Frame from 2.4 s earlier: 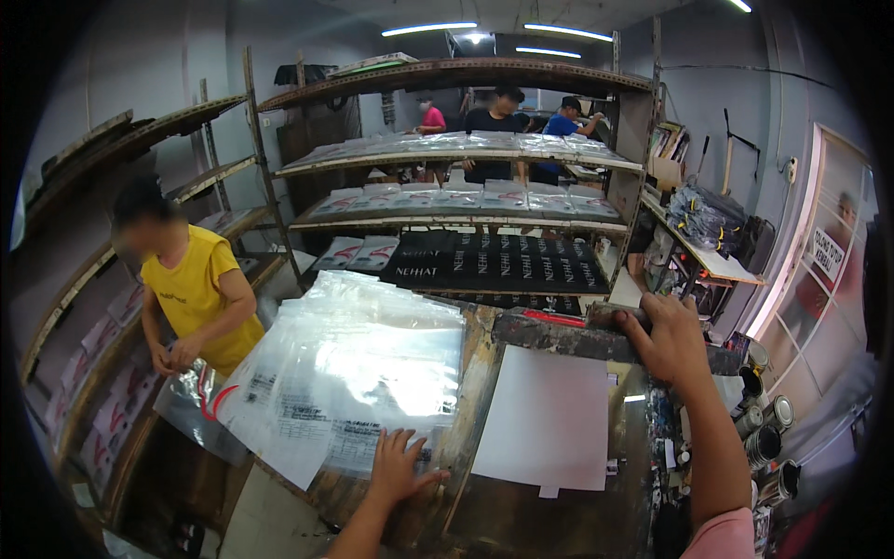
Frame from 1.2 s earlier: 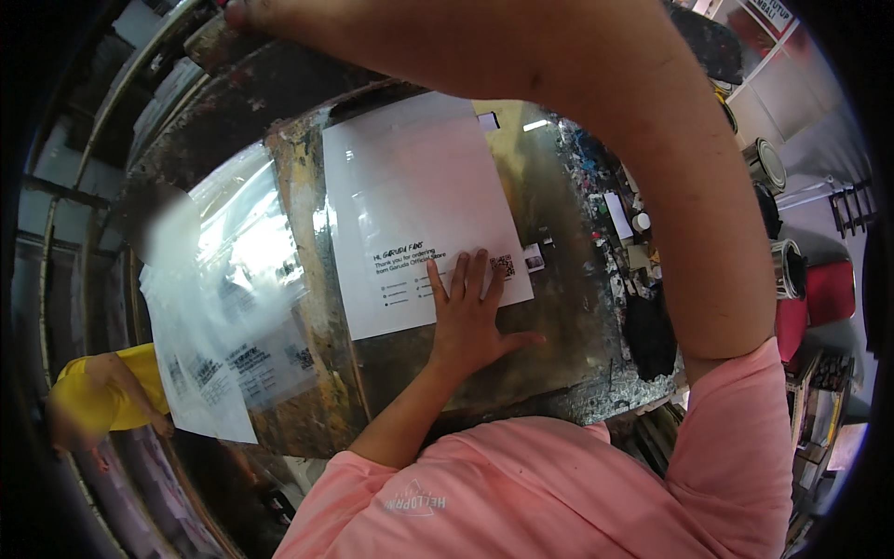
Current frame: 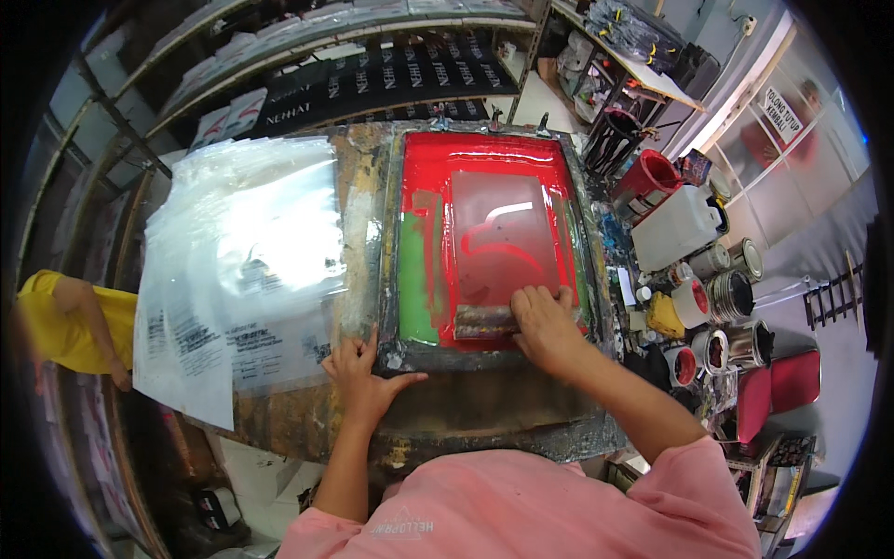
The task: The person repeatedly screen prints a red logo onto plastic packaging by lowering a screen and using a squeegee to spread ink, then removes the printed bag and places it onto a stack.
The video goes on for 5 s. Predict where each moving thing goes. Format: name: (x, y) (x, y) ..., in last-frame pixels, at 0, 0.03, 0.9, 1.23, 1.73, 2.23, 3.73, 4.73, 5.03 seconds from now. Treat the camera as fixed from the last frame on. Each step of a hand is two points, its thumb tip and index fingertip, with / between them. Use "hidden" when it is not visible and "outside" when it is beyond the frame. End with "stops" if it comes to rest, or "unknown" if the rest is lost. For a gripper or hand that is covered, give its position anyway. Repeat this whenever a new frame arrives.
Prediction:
screen printing frame: (489, 245) (486, 246) (482, 236) (510, 196) (522, 95) (465, 137) (526, 153) (493, 251) (491, 242)
wooden squeegee: (506, 321) (501, 322) (508, 235) (561, 228) (583, 83) (569, 100) (561, 102) (485, 176) (498, 163)
clear plastic bag: hidden hidden hidden (472, 315) (466, 263) (297, 319) (218, 386) hidden hidden
left hand: (421, 380)/(374, 326) (422, 383)/(375, 327) (430, 380)/(365, 333) (396, 294)/(339, 242) (422, 175)/(418, 170) (216, 299)/(218, 304) (539, 373)/(522, 300) (421, 402)/(368, 340) (429, 399)/(363, 345)
right hand: (520, 331)/(518, 305) (519, 333)/(515, 310) (525, 242)/(522, 230) (550, 240)/(585, 217) (573, 64)/(615, 88) (588, 96)/(621, 102) (547, 97)/(597, 99) (501, 189)/(496, 163) (509, 170)/(502, 144)

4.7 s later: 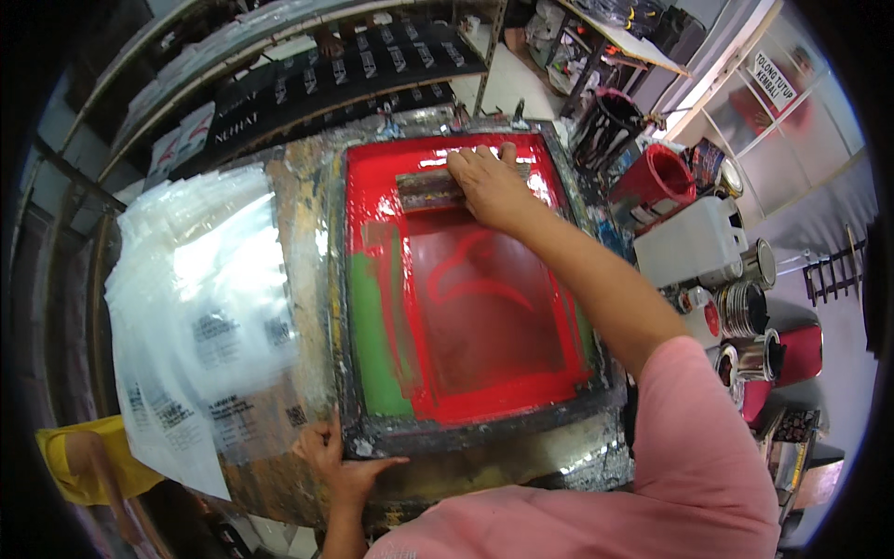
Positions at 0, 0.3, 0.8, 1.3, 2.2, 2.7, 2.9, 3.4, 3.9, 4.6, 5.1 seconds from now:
screen printing frame: (468, 279) (463, 273) (482, 308) (456, 168) (408, 231) (558, 319) (509, 363) (470, 281) (453, 276) (426, 267) (367, 151)
wooden squeegee: (450, 186) (464, 167) (529, 316) (586, 65) (513, 111) (572, 175) (549, 224) (490, 367) (446, 182) (556, 294) (527, 24)
clear plastic bag: hidden hidden (459, 444) (445, 304) (197, 374) (197, 374) (197, 374) (197, 374) (197, 374) hidden hidden
clear plastic bag: hidden hidden hidden hidden (365, 337) (450, 316) (439, 324) hidden hidden (415, 441) (410, 323)
left hand: (406, 460)/(337, 405) (413, 460)/(335, 409) (329, 439)/(203, 366) (368, 219)/(362, 215) (491, 415)/(437, 346) (544, 434)/(523, 360) (530, 432)/(519, 371) (398, 438)/(337, 394) (411, 458)/(341, 405) (339, 343)/(273, 300) (358, 223)/(353, 218)
right hand: (471, 200)/(461, 169) (478, 174)/(467, 144) (511, 344)/(580, 284) (578, 36)/(651, 68) (452, 74)/(575, 115) (674, 306)/(662, 210) (613, 381)/(647, 182) (508, 376)/(503, 345) (461, 190)/(453, 162) (541, 322)/(604, 295) outside/(623, 49)

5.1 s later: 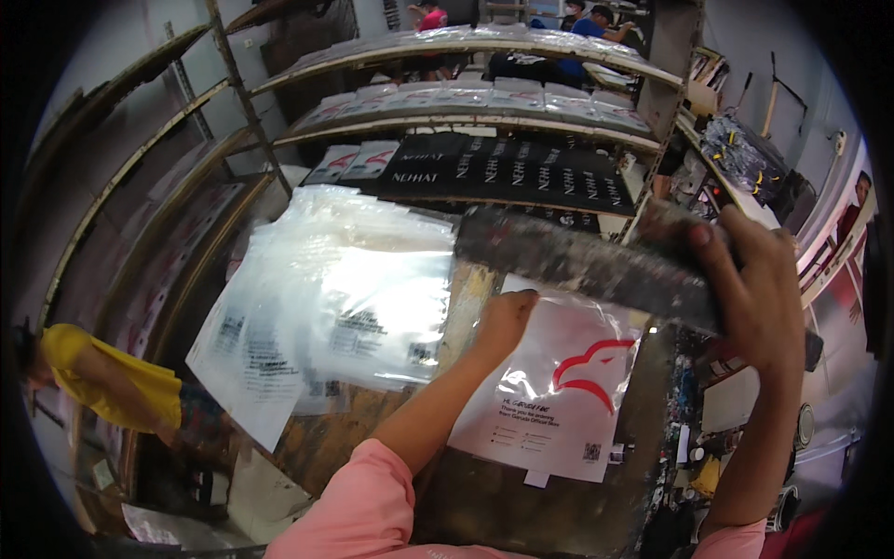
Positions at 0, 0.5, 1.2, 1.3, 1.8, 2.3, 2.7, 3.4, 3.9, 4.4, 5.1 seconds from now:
screen printing frame: (608, 268) (597, 307) (646, 339) (658, 347) (639, 340) (632, 362) (586, 379) (585, 375) (605, 367) (664, 309) (701, 301)
wooden squeegee: (691, 235) (686, 275) (670, 278) (676, 288) (682, 296) (668, 322) (574, 454) (617, 292) (628, 403) (698, 256) (692, 245)
clear plastic bag: (552, 384) (327, 373) (458, 411) (458, 411) (458, 411) (458, 411) (458, 411) hidden hidden hidden hidden
clear plastic bag: hidden hidden (561, 403) (561, 405) (564, 389) (571, 416) (571, 416) (571, 416) (571, 416) (589, 386) (549, 375)
left hand: (527, 305)/(523, 301) (256, 356)/(255, 360) (594, 517)/(600, 446) (590, 521)/(597, 450) (596, 511)/(599, 444) (534, 444)/(516, 388) (475, 478)/(453, 418) (486, 494)/(452, 421) (495, 434)/(465, 372) (542, 407)/(533, 365) (421, 323)/(420, 320)
right hand: (698, 231)/(729, 251) (695, 277)/(723, 273) (684, 298)/(708, 283) (689, 306)/(711, 295) (680, 284)/(710, 308) (657, 325)/(700, 316) (582, 465)/(589, 443) (628, 302)/(626, 277) (618, 409)/(661, 388) (707, 255)/(736, 287) (688, 241)/(716, 253)

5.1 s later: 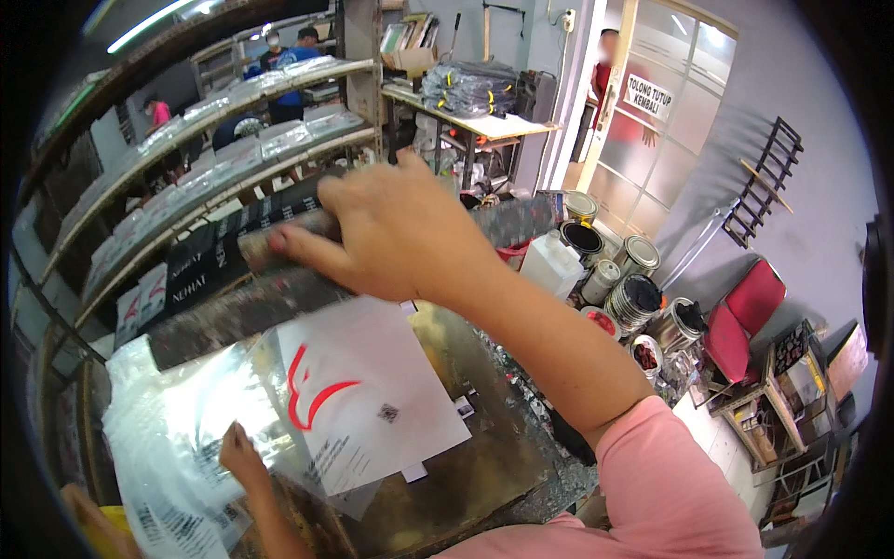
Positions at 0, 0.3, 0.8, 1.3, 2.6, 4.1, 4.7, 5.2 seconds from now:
screen printing frame: (349, 273) (345, 315) (349, 311) (345, 317) (346, 326) (345, 336) (293, 311) (325, 347)
wooden squeegee: (307, 238) (322, 270) (336, 278) (344, 281) (361, 291) (338, 307) (307, 255) (303, 291)
clear plastic bag: (342, 398) (231, 455) (180, 498) hidden hidden hidden hidden hidden
clear plastic bag: hidden hidden hidden hidden hidden hidden (209, 438) (363, 405)
left hand: (237, 425)/(237, 422) (179, 491)/(179, 492) (417, 512)/(396, 495) (406, 507)/(391, 491) (402, 505)/(388, 487) (399, 489)/(389, 485) (294, 467)/(255, 445) (466, 470)/(418, 416)
right hand: (286, 243)/(350, 221) (302, 282)/(359, 254) (314, 288)/(361, 253) (321, 287)/(366, 257) (332, 300)/(381, 271) (311, 311)/(357, 278) (299, 261)/(356, 233) (293, 286)/(366, 259)

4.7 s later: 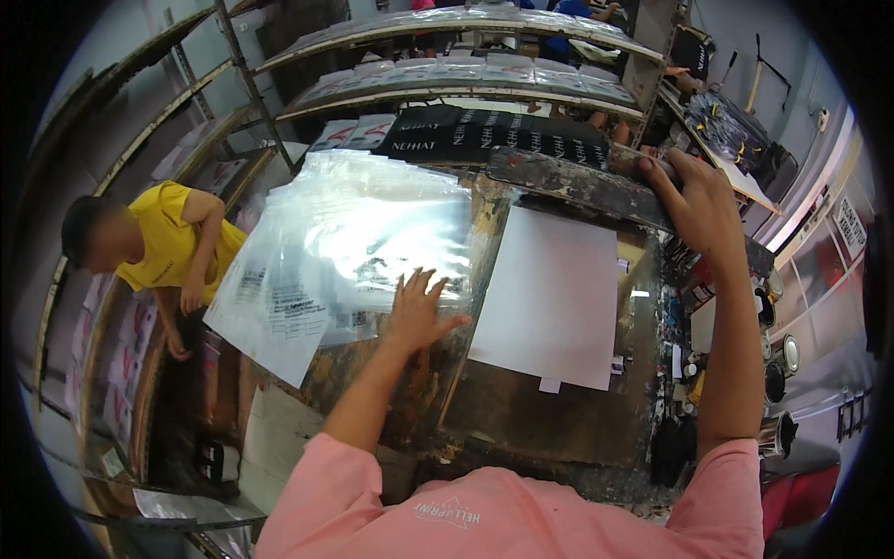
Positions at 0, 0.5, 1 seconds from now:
screen printing frame: (608, 193) (640, 223) (641, 214)
clear plastic bag: (408, 252) (558, 309) (565, 306)
left hand: (465, 319)/(443, 282) (591, 414)/(589, 347) (592, 425)/(592, 363)
right hand: (647, 163)/(673, 175) (658, 171)/(683, 193) (633, 125)/(679, 189)

